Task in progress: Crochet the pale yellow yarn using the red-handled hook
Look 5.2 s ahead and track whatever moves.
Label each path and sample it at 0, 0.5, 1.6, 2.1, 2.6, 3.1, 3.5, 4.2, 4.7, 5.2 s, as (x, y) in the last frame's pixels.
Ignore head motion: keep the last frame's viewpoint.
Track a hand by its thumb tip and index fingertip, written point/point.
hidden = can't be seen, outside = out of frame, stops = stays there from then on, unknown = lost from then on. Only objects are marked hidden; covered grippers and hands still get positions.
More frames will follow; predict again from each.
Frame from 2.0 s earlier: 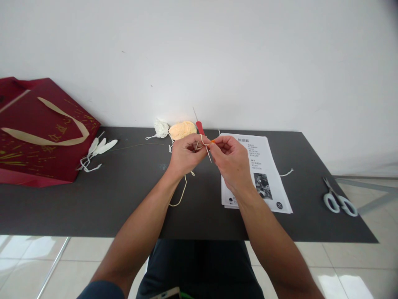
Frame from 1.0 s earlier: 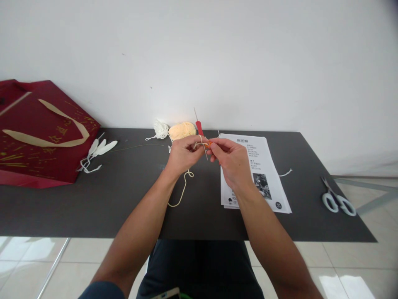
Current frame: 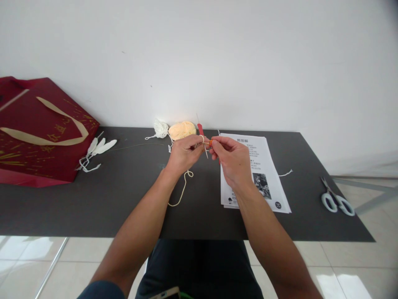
red-handled crochet hook: (201, 130) (202, 130) (201, 129) (201, 128) (204, 129) (203, 128) (204, 129) (206, 130) (205, 131) (218, 136)
orange stitch marker: (210, 143) (211, 142) (211, 139) (211, 140) (210, 141) (211, 142) (210, 143) (213, 143) (209, 145) (212, 152)
left hand: (207, 145)/(210, 145) (208, 144)/(210, 145) (207, 142)/(208, 142) (207, 143)/(209, 143) (213, 144)/(210, 142) (208, 143)/(208, 145) (207, 143)/(209, 145) (210, 144)/(211, 144) (210, 143)/(208, 142) (212, 152)/(212, 145)

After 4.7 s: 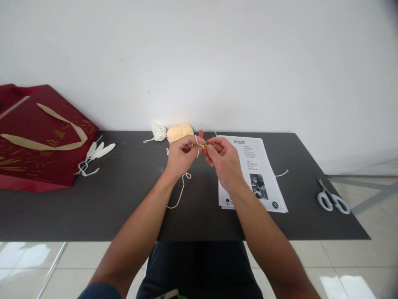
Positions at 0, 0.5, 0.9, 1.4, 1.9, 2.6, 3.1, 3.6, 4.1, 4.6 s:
red-handled crochet hook: (201, 135) (213, 139) (210, 142) (213, 142) (215, 144) stops
left hand: (205, 146)/(204, 145) (208, 154)/(208, 148) (200, 144)/(199, 142) (200, 142)/(195, 128) (200, 146)/(196, 122) (205, 146)/(198, 127) (203, 144)/(196, 124) stops
right hand: (205, 144)/(208, 143) (209, 140)/(208, 144) (211, 138)/(212, 141) (212, 137)/(212, 138) (204, 144)/(211, 139) (206, 144)/(214, 142) (210, 139)/(214, 139) (211, 138)/(213, 140) (210, 142)/(215, 141) (210, 142)/(216, 137)

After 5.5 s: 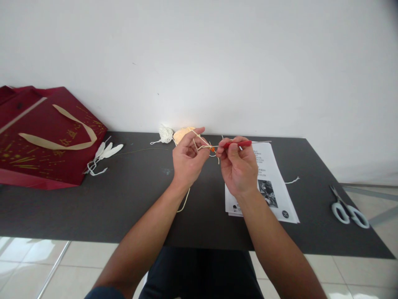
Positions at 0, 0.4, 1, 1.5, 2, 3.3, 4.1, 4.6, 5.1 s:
red-handled crochet hook: (238, 144) (243, 145) (246, 151) (242, 154) (234, 163) (231, 154) (238, 146) (244, 151) (241, 145)
orange stitch marker: (213, 149) (211, 148) (211, 146) (211, 145) (208, 144) (208, 137) (210, 141) (210, 152) (213, 154)
pale yellow yarn strand: (208, 147) (207, 146) (207, 145) (207, 144) (203, 144) (203, 141) (205, 145) (206, 150) (208, 152)
left hand: (211, 148)/(205, 129) (208, 148)/(203, 129) (208, 147)/(202, 130) (209, 146)/(202, 132) (204, 146)/(198, 135) (207, 144)/(199, 129) (207, 147)/(199, 129) (206, 151)/(205, 133) (211, 154)/(208, 138)
right hand: (231, 142)/(234, 143) (236, 144)/(240, 144) (232, 148)/(239, 148) (231, 150)/(236, 150) (221, 159)/(225, 158) (220, 152)/(227, 150) (229, 144)/(233, 143) (230, 149)/(235, 149) (235, 141)/(237, 144)

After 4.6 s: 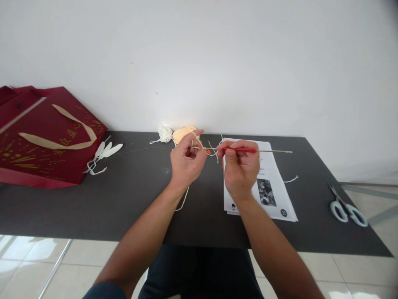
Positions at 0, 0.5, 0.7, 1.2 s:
red-handled crochet hook: (241, 149) (239, 143) (235, 143) (232, 144)
left hand: (204, 150)/(203, 132) (209, 152)/(206, 137) (209, 149)/(206, 142) (208, 147)/(204, 133)
right hand: (227, 148)/(233, 147) (232, 140)/(235, 143) (229, 138)/(230, 142) (226, 138)/(227, 142)

